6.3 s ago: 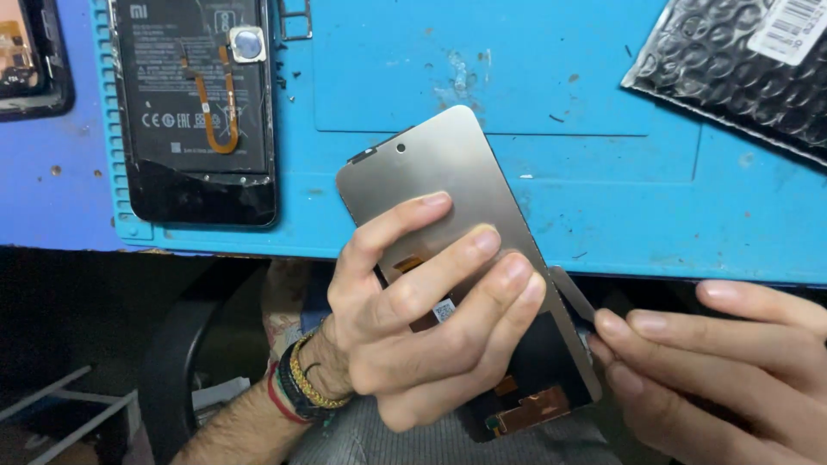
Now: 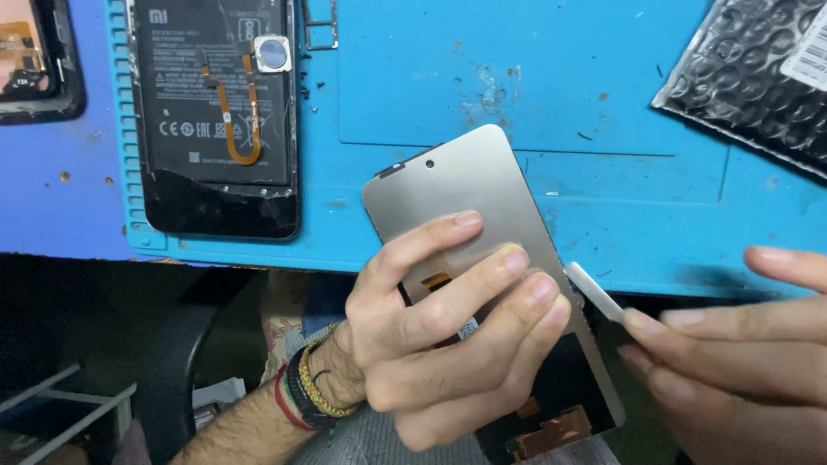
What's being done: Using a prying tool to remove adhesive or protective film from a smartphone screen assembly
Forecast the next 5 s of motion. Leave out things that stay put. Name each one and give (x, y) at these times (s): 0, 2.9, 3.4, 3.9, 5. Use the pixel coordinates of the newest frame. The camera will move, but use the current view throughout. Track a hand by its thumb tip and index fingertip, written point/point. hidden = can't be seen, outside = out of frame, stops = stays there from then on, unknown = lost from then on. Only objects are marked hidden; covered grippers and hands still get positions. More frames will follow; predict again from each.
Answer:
silver-backed phone screen assembly: (492, 298) (473, 292) (478, 298) (464, 333) (519, 308)
flat metal prying tool: (614, 309) hidden (599, 330) hidden (799, 300)
left hand: (537, 324)/(558, 309) (526, 313)/(545, 305) (521, 326)/(546, 311) (514, 344)/(531, 353) (564, 434)/(558, 401)

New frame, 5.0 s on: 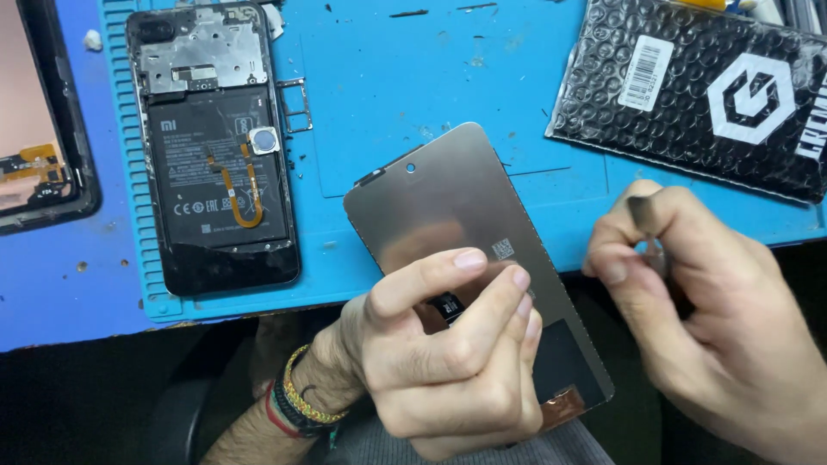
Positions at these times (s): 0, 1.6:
silver-backed phone screen assembly: (477, 287) (448, 279)
flat metal prying tool: (653, 248) (570, 301)
left hand: (519, 356)/(518, 347) (487, 296)/(493, 306)
right hand: (610, 251)/(612, 268) (626, 376)/(619, 316)

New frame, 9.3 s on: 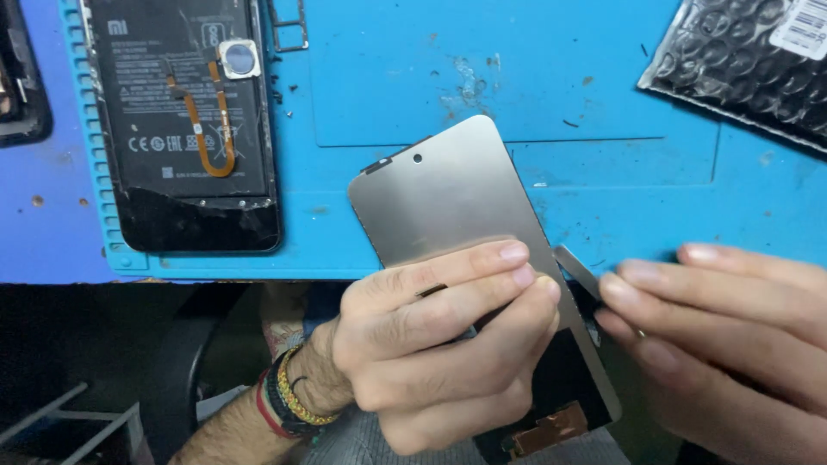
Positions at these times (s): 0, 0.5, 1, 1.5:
right hand: (637, 399)/(627, 346) (654, 372)/(659, 347) (642, 389)/(657, 354) (627, 358)/(623, 344)

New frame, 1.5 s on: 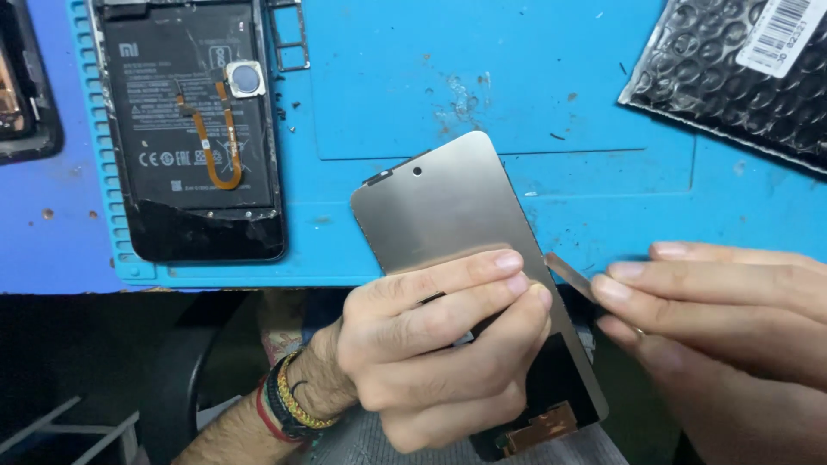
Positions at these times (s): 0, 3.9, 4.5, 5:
silver-backed phone screen assembly: (479, 297) (496, 343) (488, 346) (484, 347)
flat metal prying tool: (588, 289) (591, 319) (579, 307) (571, 291)
left hand: (545, 321)/(518, 349) (509, 311)/(522, 296) (517, 305)/(513, 313) (516, 306)/(519, 312)
right hand: (616, 353)/(612, 339) (619, 422)/(622, 354) (629, 409)/(640, 357) (664, 407)/(650, 347)

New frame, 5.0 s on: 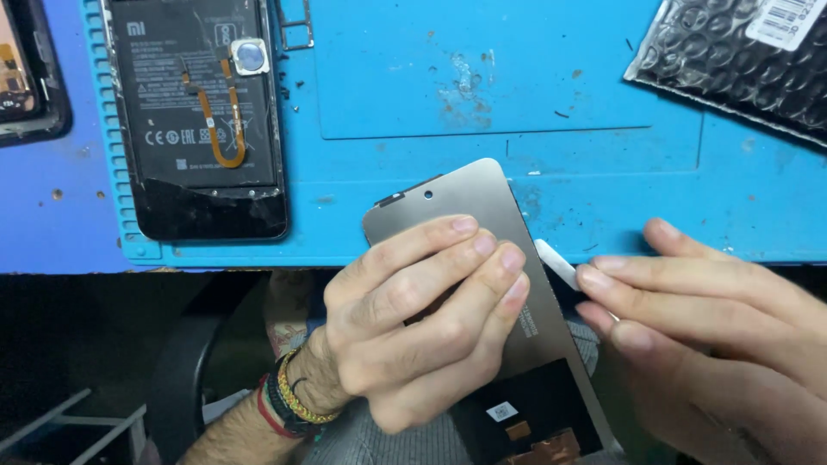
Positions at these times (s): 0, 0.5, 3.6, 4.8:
flat metal prying tool: (575, 279) (593, 308) (584, 302) (583, 289)
left hand: (518, 287)/(522, 295) (515, 291)/(518, 295) (507, 296)/(511, 302) (510, 287)/(505, 305)
right hand: (669, 396)/(655, 334) (620, 374)/(613, 317) (618, 398)/(589, 339) (648, 351)/(601, 276)

